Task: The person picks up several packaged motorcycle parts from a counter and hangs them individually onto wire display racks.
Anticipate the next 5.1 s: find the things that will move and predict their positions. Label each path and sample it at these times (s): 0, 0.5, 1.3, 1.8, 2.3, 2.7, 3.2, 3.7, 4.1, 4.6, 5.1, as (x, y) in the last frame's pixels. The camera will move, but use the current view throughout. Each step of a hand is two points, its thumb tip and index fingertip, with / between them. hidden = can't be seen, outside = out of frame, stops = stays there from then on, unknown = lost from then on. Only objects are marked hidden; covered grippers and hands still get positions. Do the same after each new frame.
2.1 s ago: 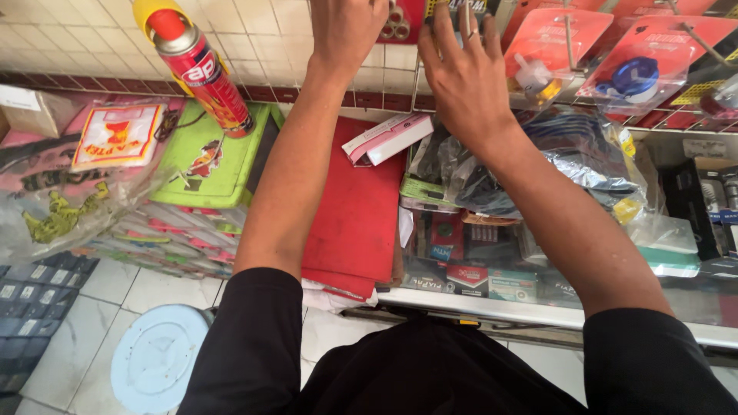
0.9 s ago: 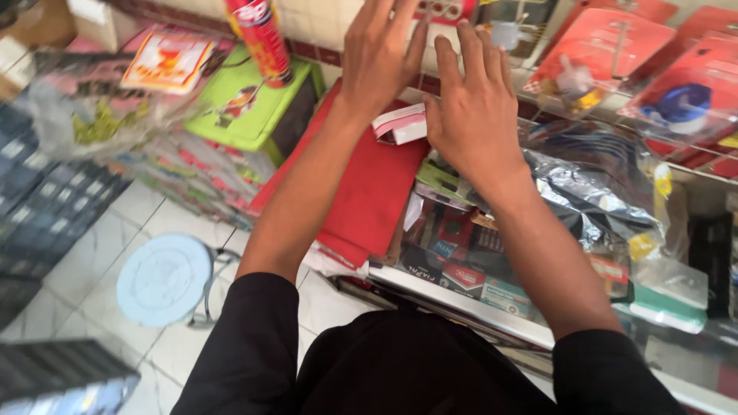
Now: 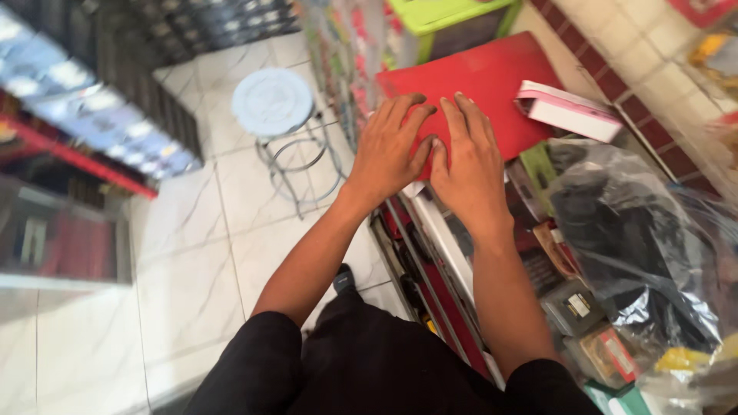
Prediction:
left hand: (429, 141)/(430, 108) (348, 216)/(339, 186) (161, 400)/(122, 398) outside outside outside outside outside outside outside outside
right hand: (439, 145)/(446, 99) (357, 215)/(352, 180) (169, 383)/(138, 364) outside outside outside outside outside outside outside outside

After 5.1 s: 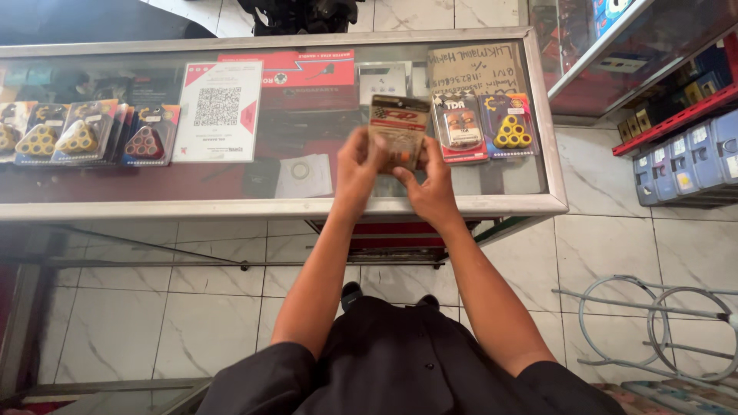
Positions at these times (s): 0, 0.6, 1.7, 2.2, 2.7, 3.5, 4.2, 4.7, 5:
beige blister pack of orange rollers: (397, 133) (445, 141) outside outside outside outside hidden hidden hidden
left hand: (385, 137)/(385, 129) (408, 178)/(413, 142) outside outside outside outside unknown
right hand: (395, 168)/(410, 138) (443, 170)/(480, 131) outside outside outside outside unknown

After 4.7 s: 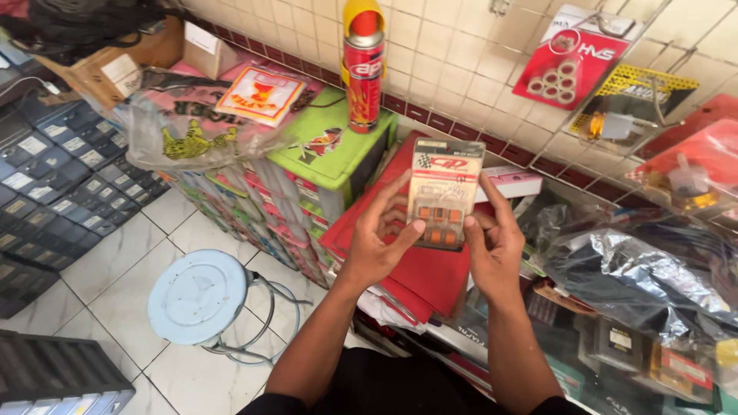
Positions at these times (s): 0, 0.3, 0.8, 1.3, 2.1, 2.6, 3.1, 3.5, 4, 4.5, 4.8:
beige blister pack of orange rollers: (443, 194) (470, 163) (487, 41) (479, 24) (479, 23) (479, 22) (484, 18) (481, 32) (476, 49) (483, 50) (490, 33)
left hand: (421, 225)/(406, 172) (446, 193)/(431, 134) (453, 59)/outside (441, 22)/outside outside outside outside (438, 23)/outside outside (481, 1)/outside outside
right hand: (467, 216)/(485, 177) (493, 187)/(516, 146) (508, 68)/(551, 11) (491, 31)/outside (501, 30)/outside (499, 18)/outside outside outside (494, 7)/outside (495, 28)/outside (502, 16)/outside

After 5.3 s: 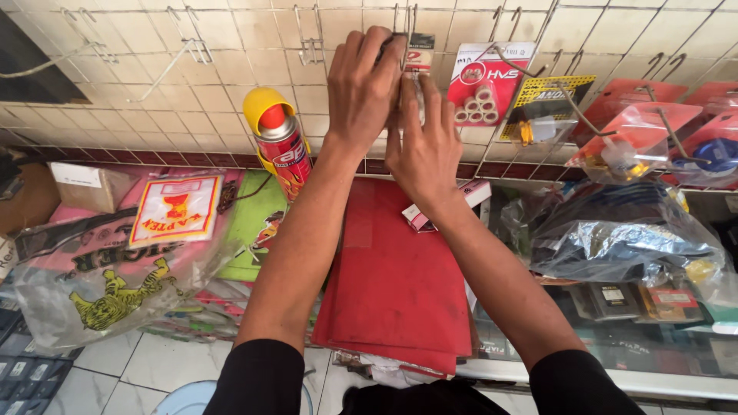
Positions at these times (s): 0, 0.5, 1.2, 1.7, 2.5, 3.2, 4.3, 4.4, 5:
beige blister pack of orange rollers: (413, 81) (410, 76) (396, 86) (401, 106) (401, 106) hidden hidden hidden hidden
left hand: (399, 68)/(402, 41) (394, 64)/(399, 39) (380, 98)/(377, 69) (397, 184)/(391, 151) (407, 328)/(390, 301) outside outside unknown
right hand: (402, 122)/(410, 77) (394, 129)/(397, 100) (402, 138)/(398, 96) (417, 208)/(418, 169) (426, 337)/(412, 301) outside outside outside unknown

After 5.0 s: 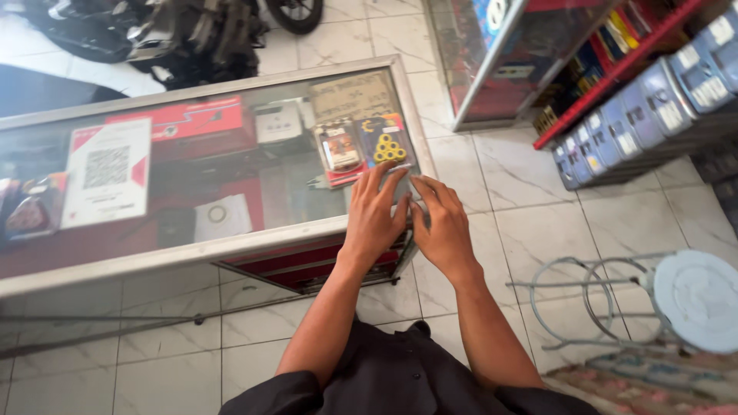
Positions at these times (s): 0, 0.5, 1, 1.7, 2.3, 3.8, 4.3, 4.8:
black and red TDR roller pack: (340, 151) (340, 151) (340, 120) (333, 133) (366, 134) (511, 153) (686, 182) outside
left hand: (405, 198)/(402, 170) (341, 148)/(317, 130) (337, 143)/(313, 132) (337, 151)/(300, 130) (371, 167)/(343, 122) (486, 163)/(481, 161) (623, 176)/(633, 173) outside
right hand: (416, 207)/(414, 179) (349, 168)/(349, 131) (348, 172)/(345, 139) (356, 180)/(347, 154) (377, 175)/(400, 128) (478, 208)/(509, 182) (607, 228)/(649, 213) (691, 308)/(737, 304)

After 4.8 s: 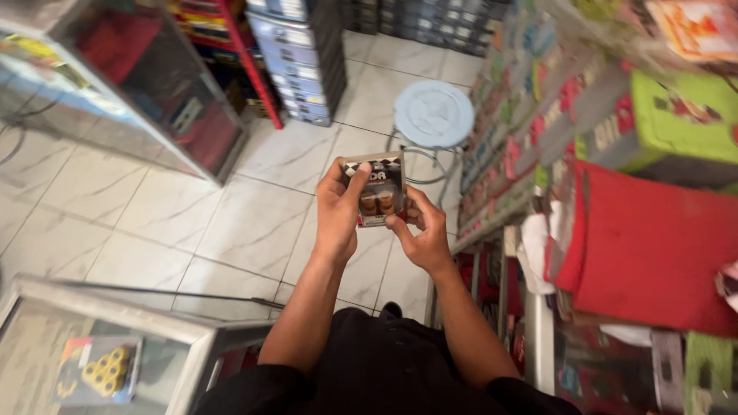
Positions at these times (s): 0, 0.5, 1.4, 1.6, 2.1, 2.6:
black and red TDR roller pack: (376, 190) (450, 186) (429, 58) (444, 51) (521, 34) (577, 33)
left hand: (363, 167)/(368, 169) (450, 166)/(447, 169) (434, 38)/(437, 29) (450, 36)/(455, 24) (525, 25)/(534, 8) (592, 26)/(592, 25)
right hand: (387, 217)/(394, 187) (464, 178)/(464, 175) (442, 56)/(448, 58) (458, 45)/(463, 46) (533, 28)/(539, 30) (597, 28)/(604, 30)

